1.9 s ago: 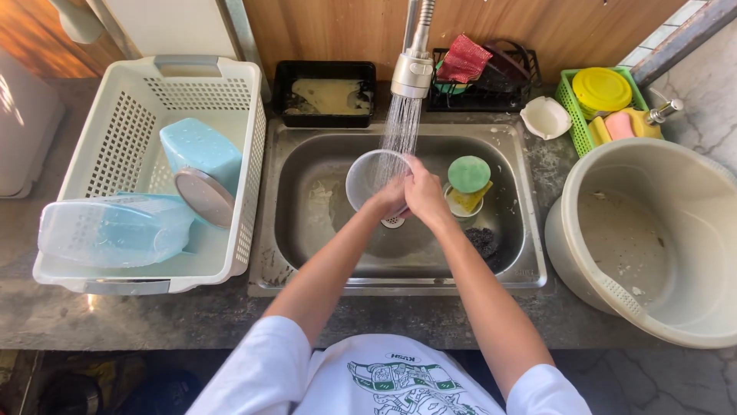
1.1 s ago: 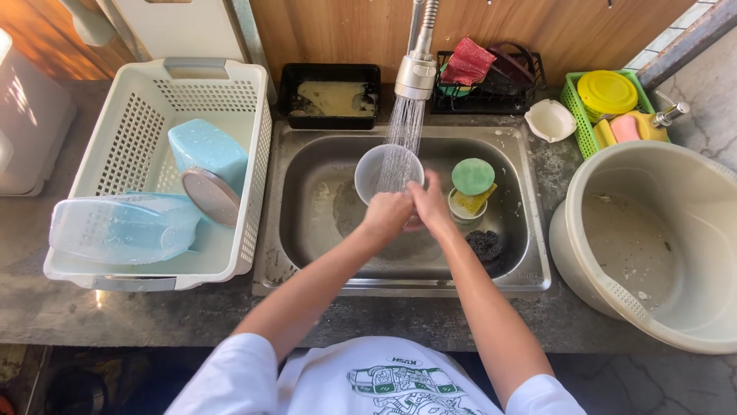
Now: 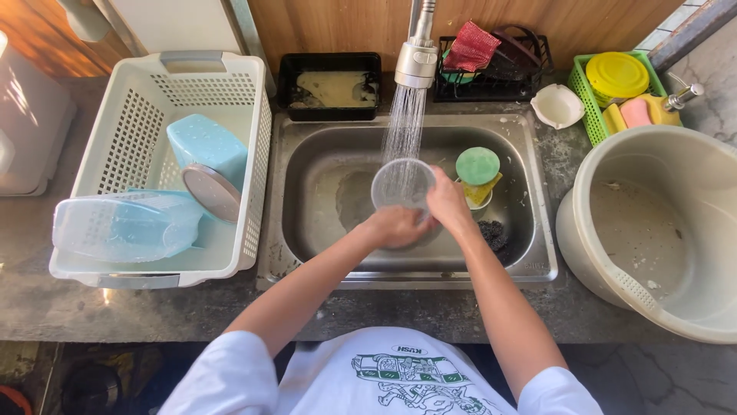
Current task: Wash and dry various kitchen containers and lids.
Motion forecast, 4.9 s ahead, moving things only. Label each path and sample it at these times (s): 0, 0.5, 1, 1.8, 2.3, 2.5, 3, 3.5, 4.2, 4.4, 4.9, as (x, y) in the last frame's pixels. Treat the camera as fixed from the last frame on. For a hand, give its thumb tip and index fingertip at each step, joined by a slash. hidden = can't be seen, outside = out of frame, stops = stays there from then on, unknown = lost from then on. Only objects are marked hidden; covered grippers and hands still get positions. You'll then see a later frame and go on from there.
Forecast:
clear plastic cylindrical container: (404, 198) (382, 190) (397, 183) (388, 191) (395, 181) (393, 187) (390, 193) (389, 195) (347, 179) (344, 180) (331, 151)
left hand: (432, 221)/(413, 226) (348, 169)/(355, 182) (375, 175)/(376, 179) (402, 199)/(400, 174) (422, 190)/(423, 188) (412, 203)/(410, 191) (417, 208)/(413, 195) (394, 206)/(380, 184) (323, 194)/(328, 190) (303, 203)/(312, 202) (298, 191)/(307, 191)
right hand: (435, 185)/(425, 165) (391, 177)/(404, 158) (434, 183)/(433, 188) (430, 179)/(385, 183) (438, 171)/(397, 181) (434, 175)/(393, 178) (431, 176)/(388, 185) (421, 176)/(379, 187) (401, 186)/(396, 191) (391, 188)/(397, 205) (417, 156)/(417, 181)

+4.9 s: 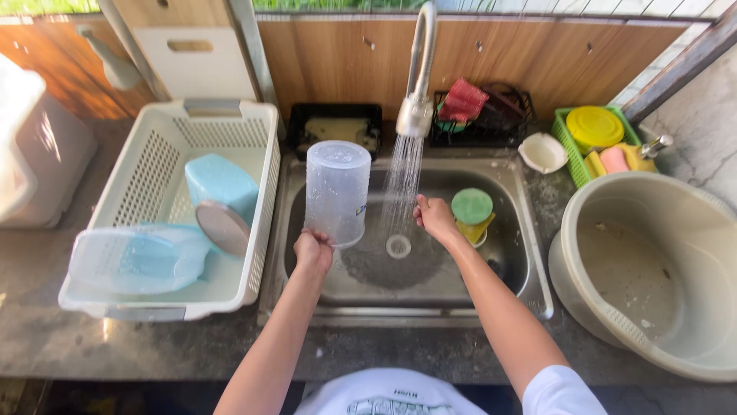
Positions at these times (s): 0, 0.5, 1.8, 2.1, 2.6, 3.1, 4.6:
clear plastic cylindrical container: (337, 193) (330, 178) (387, 236) (365, 238) outside outside hidden
left hand: (306, 229)/(314, 229) (300, 216)/(305, 217) (299, 266)/(320, 264) (278, 289)/(305, 280) outside outside unknown
right hand: (415, 196)/(416, 219) (416, 139)/(408, 144) (433, 216)/(427, 234) (406, 215)/(395, 223) (187, 367)/(206, 357) outside unknown

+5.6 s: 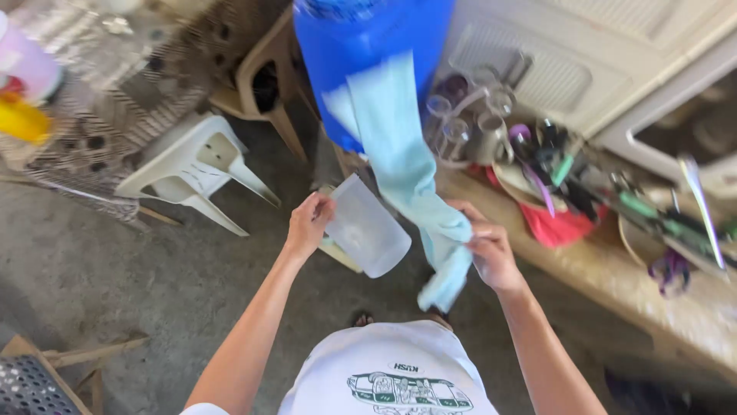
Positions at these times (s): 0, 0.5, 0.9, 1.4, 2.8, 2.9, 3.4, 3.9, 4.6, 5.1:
clear plastic cylindrical container: (365, 227) (457, 304) (535, 384) (605, 409) (592, 374) (605, 387) (603, 369) (693, 408) outside outside
light blue cloth: (405, 173) (460, 304) (538, 381) (604, 413) (592, 399) (617, 387) outside (655, 361) outside (700, 384)
left hand: (334, 204)/(332, 206) (425, 289)/(431, 279) (520, 364)/(526, 345) (559, 368)/(563, 347) (612, 365)/(611, 363) (631, 375)/(622, 373) (591, 333)/(598, 324) outside outside outside
right hand: (468, 243)/(448, 236) (464, 292)/(477, 264) (594, 405)/(581, 383) outside (579, 410)/(603, 367) outside/(635, 372) outside (621, 367)/(626, 355) outside outside/(704, 383)

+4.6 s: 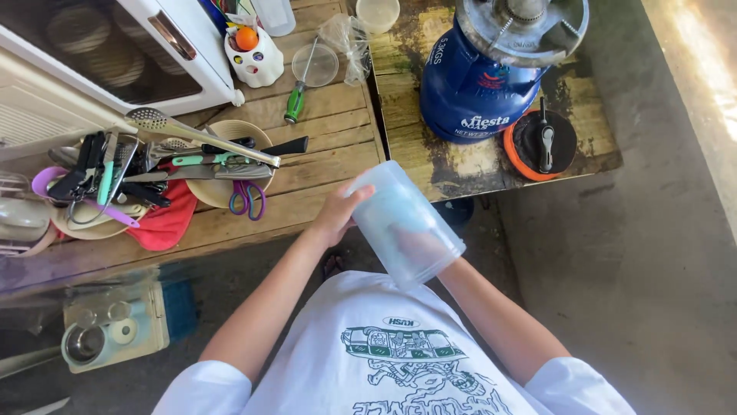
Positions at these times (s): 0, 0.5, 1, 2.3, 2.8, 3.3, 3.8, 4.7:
clear plastic cylindrical container: (405, 225) (410, 233) (389, 221) (406, 224) (396, 214) (388, 231) (386, 216) (374, 214)
light blue cloth: (394, 216) (386, 228) (411, 217) (380, 210) (377, 205) (354, 224) (395, 216) (401, 221)
left hand: (369, 190)/(372, 180) (376, 186)/(383, 180) (344, 184)/(366, 180) (358, 210)/(363, 167) (350, 198)/(355, 160) (336, 189)/(360, 191) (329, 195)/(343, 173) (321, 188)/(335, 168)
right hand: (400, 202)/(386, 195) (405, 220)/(389, 225) (404, 229)/(395, 216) (357, 237)/(347, 212) (374, 221)/(364, 203) (359, 236)/(341, 216) (408, 195)/(379, 199) (418, 208)/(399, 208)

